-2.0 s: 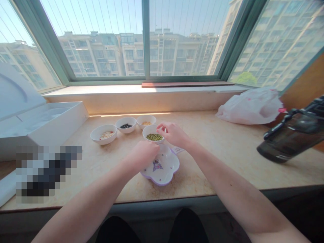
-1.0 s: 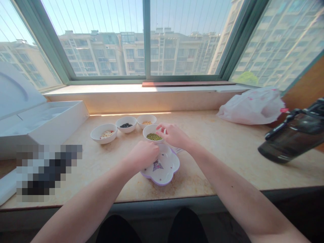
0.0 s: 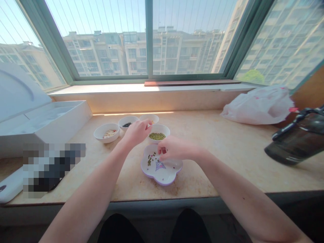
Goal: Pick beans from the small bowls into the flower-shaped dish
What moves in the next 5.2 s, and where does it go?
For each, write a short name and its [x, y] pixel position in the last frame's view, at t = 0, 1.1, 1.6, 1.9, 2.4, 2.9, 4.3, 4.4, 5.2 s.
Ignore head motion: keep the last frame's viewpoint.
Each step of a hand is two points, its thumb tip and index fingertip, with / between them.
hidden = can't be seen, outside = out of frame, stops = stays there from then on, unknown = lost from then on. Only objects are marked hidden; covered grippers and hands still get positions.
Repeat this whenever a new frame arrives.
pinch of green mung beans: [151, 126] [160, 129] [156, 156] [156, 156] [159, 141] [154, 128] [162, 129] [161, 128] [155, 156]
left hand: [150, 127]/[151, 128] [152, 143]/[151, 149] [153, 157]/[155, 161] [155, 157]/[152, 162] [159, 142]/[156, 147] [153, 129]/[154, 133] [152, 151]/[150, 158] [151, 153]/[150, 160] [156, 154]/[152, 158]
right hand: [162, 161]/[161, 159] [159, 130]/[160, 133] [162, 131]/[159, 132] [161, 131]/[159, 133] [164, 130]/[162, 132] [159, 154]/[156, 158] [161, 129]/[161, 132] [164, 128]/[160, 130] [160, 133]/[158, 131]

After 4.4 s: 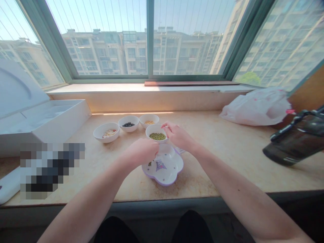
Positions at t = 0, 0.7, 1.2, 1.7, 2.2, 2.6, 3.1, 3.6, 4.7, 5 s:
pinch of green mung beans: [162, 128] [156, 156] [154, 130] [154, 128] [153, 156] [153, 158] [155, 140] [163, 130] [155, 141] [154, 130]
left hand: [151, 153]/[151, 160] [156, 154]/[153, 159] [153, 131]/[153, 136] [153, 129]/[154, 131] [153, 129]/[155, 130] [154, 131]/[156, 133] [153, 136]/[152, 140] [149, 159]/[150, 164] [153, 143]/[152, 147] [152, 131]/[152, 134]
right hand: [164, 128]/[161, 130] [161, 134]/[159, 131] [159, 141]/[160, 143] [157, 156]/[156, 160] [158, 155]/[154, 161] [158, 160]/[157, 163] [155, 143]/[156, 146] [163, 131]/[163, 133] [162, 134]/[162, 136] [160, 145]/[158, 149]

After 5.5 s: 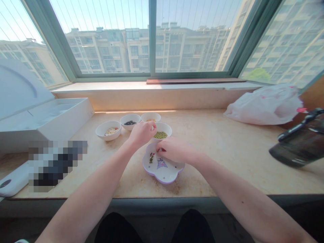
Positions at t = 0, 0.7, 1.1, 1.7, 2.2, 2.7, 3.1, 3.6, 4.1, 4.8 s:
pinch of green mung beans: [155, 128] [151, 153] [160, 131] [159, 133] [153, 156] [154, 156] [153, 157] [154, 147] [155, 128] [153, 158]
left hand: [154, 129]/[154, 131] [153, 131]/[154, 134] [153, 130]/[153, 134] [152, 151]/[154, 154] [148, 157]/[150, 160] [150, 154]/[151, 158] [150, 153]/[149, 158] [150, 150]/[149, 155] [153, 129]/[154, 132] [152, 129]/[154, 131]
right hand: [161, 153]/[161, 157] [152, 156]/[156, 157] [160, 131]/[160, 134] [160, 135]/[160, 137] [159, 139]/[159, 142] [158, 139]/[159, 143] [159, 140]/[160, 143] [160, 145]/[158, 148] [156, 161]/[156, 159] [156, 160]/[157, 163]

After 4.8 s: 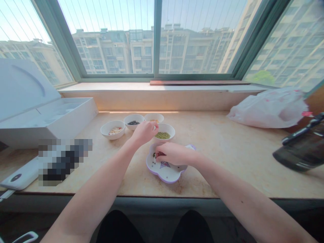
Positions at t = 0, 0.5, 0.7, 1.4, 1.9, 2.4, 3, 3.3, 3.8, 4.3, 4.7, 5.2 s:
pinch of green mung beans: [156, 158] [155, 152] [160, 138] [162, 156] [164, 146] [157, 128] [157, 157] [157, 158] [164, 133] [157, 155] [157, 155] [155, 133]
left hand: [156, 129]/[157, 131] [154, 127]/[154, 129] [156, 135]/[154, 139] [158, 155]/[157, 161] [159, 148]/[159, 153] [156, 128]/[156, 131] [155, 128]/[156, 130] [155, 129]/[156, 131] [152, 147]/[153, 152] [152, 155]/[153, 161] [153, 155]/[153, 160] [152, 133]/[152, 137]
right hand: [159, 160]/[160, 162] [155, 155]/[159, 159] [159, 141]/[164, 146] [169, 129]/[167, 127] [167, 132]/[166, 134] [162, 157]/[160, 159] [161, 159]/[162, 163] [159, 159]/[162, 162] [164, 134]/[165, 136] [164, 135]/[164, 137] [164, 136]/[165, 138] [159, 161]/[159, 161]

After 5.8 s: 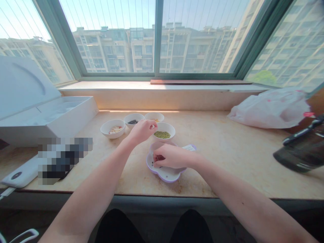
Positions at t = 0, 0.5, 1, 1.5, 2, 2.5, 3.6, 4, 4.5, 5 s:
pinch of green mung beans: [154, 163] [155, 149] [165, 129] [153, 161] [154, 160] [163, 145] [159, 130] [160, 131] [154, 154] [154, 153]
left hand: [155, 128]/[156, 131] [154, 130]/[155, 133] [153, 154]/[154, 157] [148, 160]/[151, 165] [150, 159]/[150, 164] [158, 146]/[159, 151] [158, 130]/[160, 132] [158, 131]/[160, 132] [159, 131]/[160, 133] [161, 133]/[161, 137]
right hand: [156, 165]/[159, 167] [156, 149]/[159, 152] [165, 129]/[166, 133] [167, 128]/[167, 130] [165, 131]/[165, 129] [166, 131]/[165, 130] [161, 152]/[154, 155] [159, 152]/[156, 156] [157, 155]/[157, 156] [156, 154]/[157, 158]

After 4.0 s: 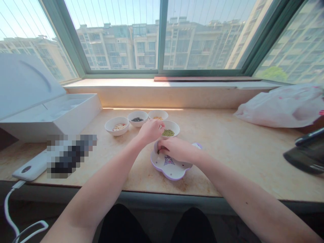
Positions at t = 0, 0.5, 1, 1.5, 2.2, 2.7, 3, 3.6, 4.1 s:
pinch of green mung beans: [164, 128] [158, 152] [157, 151] [163, 137] [172, 124] [161, 150] [162, 150] [163, 138] [163, 127]
left hand: [162, 128]/[164, 130] [163, 129]/[164, 131] [165, 131]/[165, 135] [162, 132]/[161, 134] [155, 150]/[155, 153] [158, 150]/[157, 154] [157, 150]/[157, 154] [159, 139]/[161, 142] [161, 128]/[162, 130]
right hand: [163, 150]/[160, 154] [161, 153]/[160, 154] [160, 152]/[161, 156] [163, 139]/[166, 145] [173, 125]/[171, 125] [170, 128]/[168, 128] [169, 129]/[168, 129] [170, 130]/[171, 133] [166, 152]/[162, 153]

